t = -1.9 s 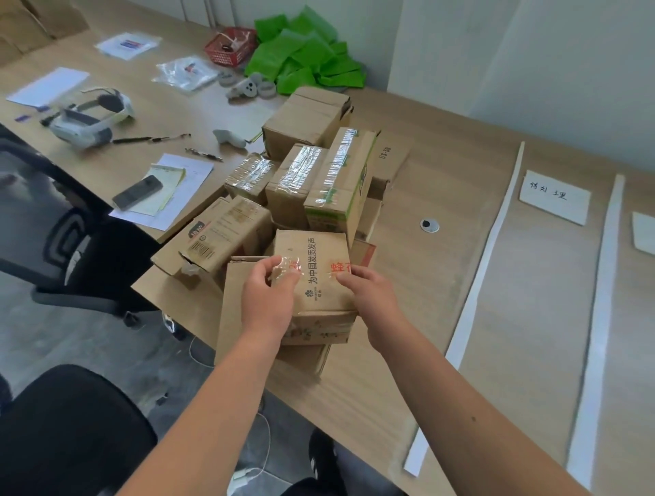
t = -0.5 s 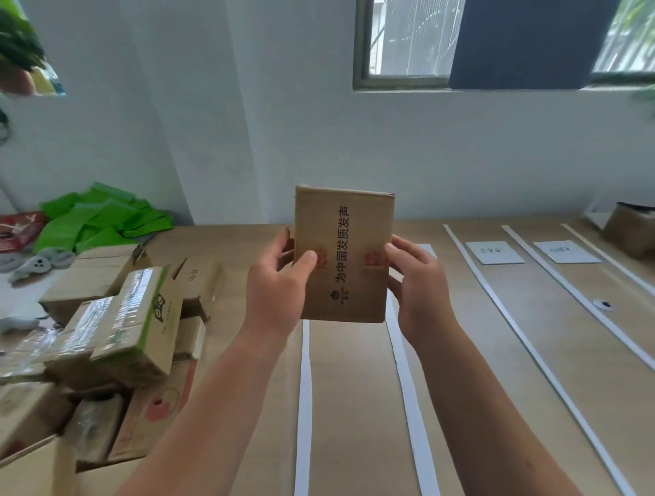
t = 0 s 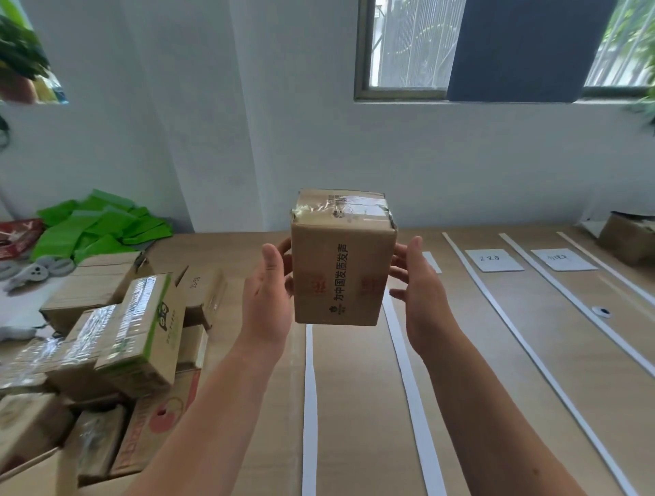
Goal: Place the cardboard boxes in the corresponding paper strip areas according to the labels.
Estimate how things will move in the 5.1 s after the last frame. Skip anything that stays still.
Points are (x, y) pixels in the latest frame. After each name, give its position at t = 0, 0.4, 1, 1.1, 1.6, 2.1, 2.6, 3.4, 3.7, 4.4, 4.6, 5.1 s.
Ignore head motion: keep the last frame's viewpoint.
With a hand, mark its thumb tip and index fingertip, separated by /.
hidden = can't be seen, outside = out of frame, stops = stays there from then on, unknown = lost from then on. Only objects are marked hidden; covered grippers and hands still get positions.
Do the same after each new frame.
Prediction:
cardboard box with green note: (342, 258) (350, 266) (348, 271) (347, 272) (325, 286) (334, 267) (330, 284) (358, 319) (361, 342) (347, 341) (347, 332) (345, 299)
left hand: (271, 245)/(306, 239) (250, 249)/(290, 251) (291, 270)/(302, 271) (294, 276)/(302, 267) (279, 260)/(275, 256) (250, 254)/(259, 258) (266, 293)/(261, 268) (324, 316)/(326, 311) (335, 341)/(325, 324) (326, 332)/(323, 317) (337, 327)/(333, 313) (335, 293)/(325, 287)
right hand: (418, 239)/(381, 246) (420, 243)/(388, 256) (389, 270)/(387, 265) (387, 272)/(387, 263) (352, 305)/(366, 256) (365, 285)/(393, 264) (359, 301)/(373, 284) (377, 302)/(390, 297) (373, 334)/(376, 314) (364, 336)/(367, 329) (363, 328)/(359, 319) (356, 296)/(352, 292)

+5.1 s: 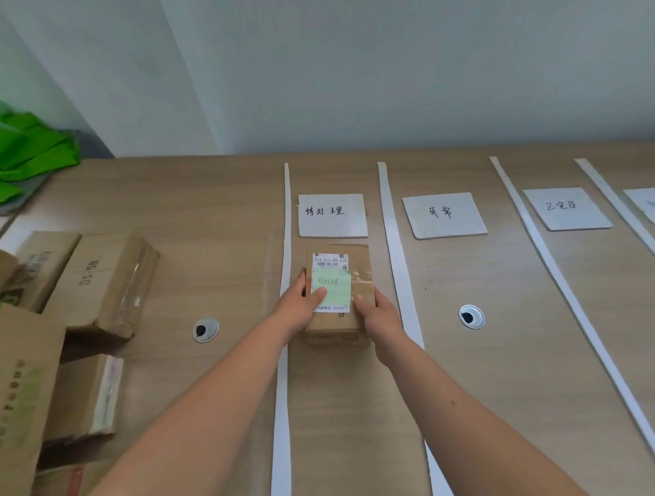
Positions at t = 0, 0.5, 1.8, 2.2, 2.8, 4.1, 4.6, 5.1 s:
cardboard box with green note: (339, 291) (332, 265) stops
left hand: (324, 289)/(308, 271) (321, 253)/(305, 243) outside outside outside outside outside outside
right hand: (358, 299)/(352, 287) (351, 258)/(375, 253) outside outside outside outside outside outside

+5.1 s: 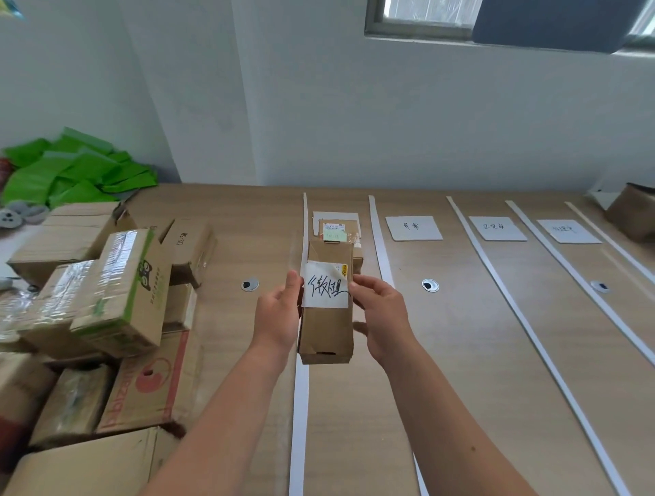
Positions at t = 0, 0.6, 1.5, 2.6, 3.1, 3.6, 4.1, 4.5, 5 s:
narrow cardboard box with white label: (327, 302) (336, 315) (342, 305) (336, 316) stops
plain cardboard box with handwritten shipping label: (90, 465) (90, 465) (90, 465) (90, 465) (90, 465) (90, 465) outside outside (34, 434)
left hand: (292, 270)/(315, 289) (309, 288)/(328, 305) (328, 286)/(336, 299) (306, 262)/(304, 270) (157, 326)/(159, 330) outside outside outside outside
right hand: (348, 284)/(350, 280) (356, 302)/(360, 297) (355, 291)/(350, 292) (327, 268)/(327, 263) (194, 339)/(193, 331) (67, 423)/(70, 411) (64, 460)/(84, 434) (48, 482)/(79, 470) (67, 376)/(91, 371)

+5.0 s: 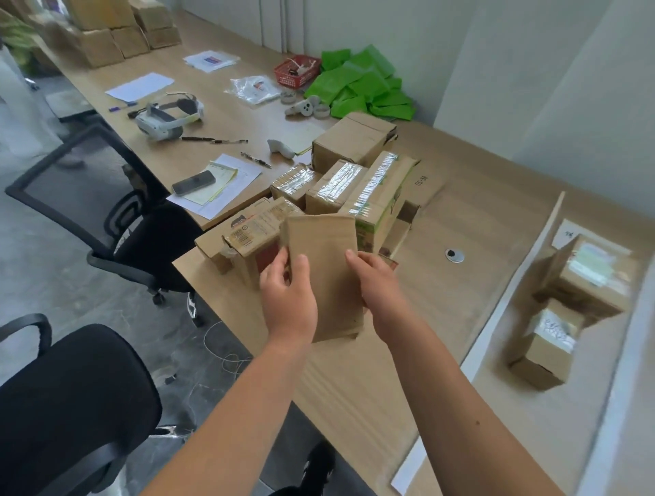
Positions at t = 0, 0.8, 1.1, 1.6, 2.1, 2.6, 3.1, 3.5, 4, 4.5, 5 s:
plain cardboard box with handwritten shipping label: (323, 276) outside outside outside outside outside outside outside outside outside outside
left hand: (297, 253)/(286, 243) (645, 329)/outside outside (636, 278)/outside (637, 269)/outside (647, 287)/outside outside outside/(631, 274) (624, 272)/(601, 269) outside/(636, 311) outside
right hand: (348, 249)/(351, 254) outside outside outside outside outside outside outside outside outside outside

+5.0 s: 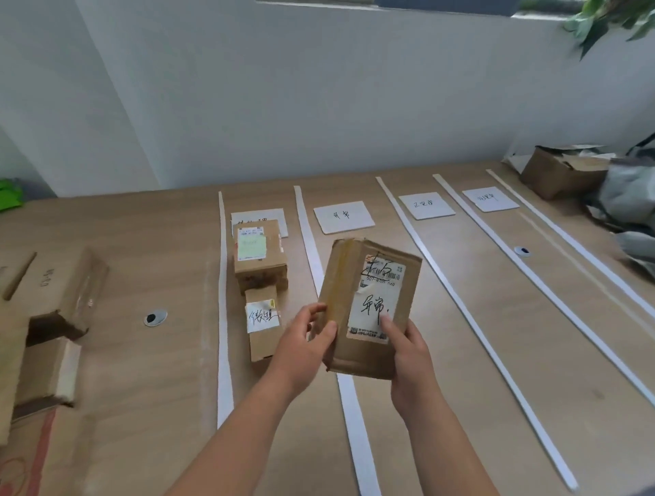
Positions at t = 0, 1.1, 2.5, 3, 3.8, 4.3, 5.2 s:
plain cardboard box with handwritten shipping label: (368, 308) (359, 235) (354, 244) stops
printed cardboard box with pink note: outside outside outside outside outside outside (156, 298)
left hand: (331, 321)/(330, 305) (350, 231)/(350, 239) outside outside outside outside (10, 336)/(57, 336)
right hand: (378, 319)/(376, 311) (369, 238)/(369, 236) outside outside outside outside (128, 317)/(127, 287)

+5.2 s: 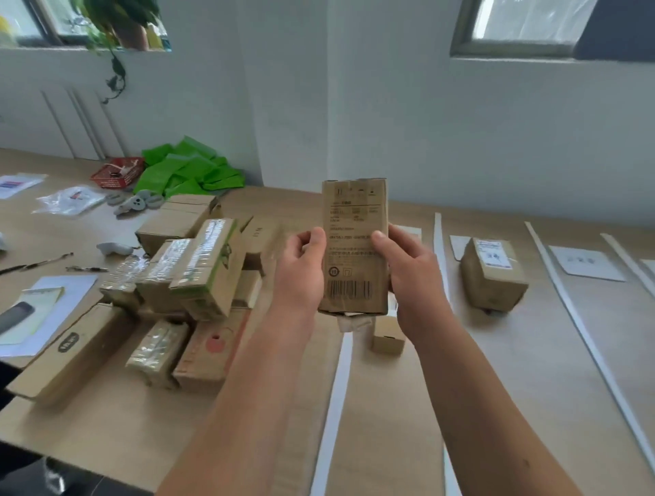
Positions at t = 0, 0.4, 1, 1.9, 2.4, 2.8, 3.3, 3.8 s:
printed cardboard box with pink note: (354, 246) (481, 292) (510, 285) (456, 262) (470, 250) (492, 249) (500, 245) (496, 296)
left hand: (317, 229)/(326, 239) (447, 235)/(486, 269) (451, 219)/(487, 247) (438, 213)/(428, 214) (440, 226)/(415, 228) (450, 227)/(440, 220) (455, 283)/(466, 253) (461, 294)/(473, 266)
right hand: (374, 234)/(369, 223) (549, 254)/(516, 259) (600, 245)/(549, 254) (482, 307)/(495, 239) (522, 260)/(528, 255) (530, 265)/(543, 258) (540, 261)/(524, 253) (530, 273)/(510, 284)

